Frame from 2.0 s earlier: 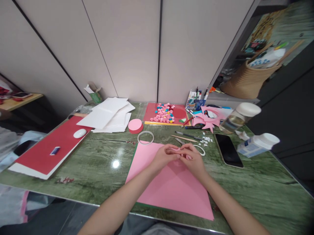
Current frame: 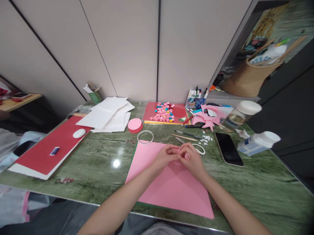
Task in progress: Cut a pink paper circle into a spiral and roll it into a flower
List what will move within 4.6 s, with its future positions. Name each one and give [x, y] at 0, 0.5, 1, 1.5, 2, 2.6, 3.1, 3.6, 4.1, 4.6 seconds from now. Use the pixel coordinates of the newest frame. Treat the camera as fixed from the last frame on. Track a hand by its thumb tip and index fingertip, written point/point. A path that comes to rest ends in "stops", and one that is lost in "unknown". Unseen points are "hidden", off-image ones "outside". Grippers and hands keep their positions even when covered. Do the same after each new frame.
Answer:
left hand: [182, 157]/[180, 149] [177, 155]/[176, 147] [179, 154]/[177, 147] [179, 154]/[177, 147] [178, 153]/[176, 146] [181, 156]/[179, 149] [176, 153]/[175, 146] [178, 153]/[176, 147] [180, 155]/[178, 148] [177, 154]/[176, 147]
right hand: [178, 155]/[179, 157] [178, 155]/[175, 152] [179, 153]/[176, 152] [178, 154]/[179, 155] [179, 153]/[172, 150] [179, 155]/[180, 156] [179, 154]/[174, 151] [178, 153]/[174, 152] [178, 154]/[180, 155] [178, 155]/[173, 152]

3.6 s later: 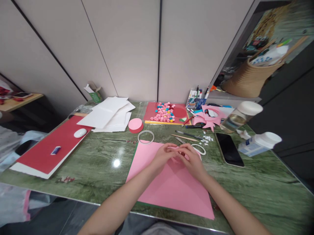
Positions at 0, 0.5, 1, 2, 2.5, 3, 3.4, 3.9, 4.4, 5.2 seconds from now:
right hand: [179, 154]/[175, 152] [179, 154]/[180, 155] [179, 155]/[173, 153] [179, 154]/[177, 153] [179, 154]/[175, 152] [179, 155]/[181, 157] [179, 155]/[176, 153] [180, 153]/[175, 150] [179, 154]/[181, 156] [179, 154]/[176, 151]

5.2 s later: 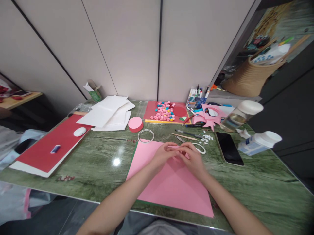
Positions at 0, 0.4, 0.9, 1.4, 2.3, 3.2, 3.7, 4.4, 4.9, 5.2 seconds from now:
right hand: [179, 153]/[175, 150] [178, 154]/[181, 155] [178, 154]/[174, 152] [179, 153]/[178, 154] [178, 155]/[174, 152] [178, 154]/[177, 152] [180, 152]/[175, 149] [178, 154]/[180, 155] [179, 154]/[175, 150] [179, 153]/[179, 153]

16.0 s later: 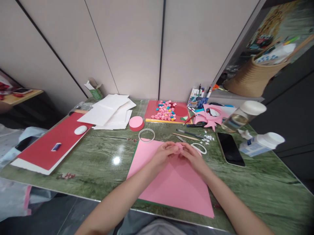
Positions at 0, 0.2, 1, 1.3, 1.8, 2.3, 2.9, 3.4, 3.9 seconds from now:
pink paper spiral flower: [178, 149] [179, 150] [182, 148] [181, 149] [179, 154] [179, 155] [184, 153] [179, 158] [181, 151]
left hand: [177, 148]/[175, 145] [178, 149]/[176, 146] [180, 152]/[176, 146] [181, 153]/[176, 148] [180, 161]/[178, 153] [179, 169]/[182, 157] [181, 158]/[182, 149] [182, 163]/[184, 153] [181, 155]/[179, 147]
right hand: [181, 150]/[177, 145] [180, 152]/[177, 146] [184, 151]/[181, 143] [185, 150]/[182, 142] [181, 158]/[175, 156] [178, 165]/[173, 164] [182, 156]/[181, 155] [180, 161]/[174, 158] [182, 156]/[179, 153]

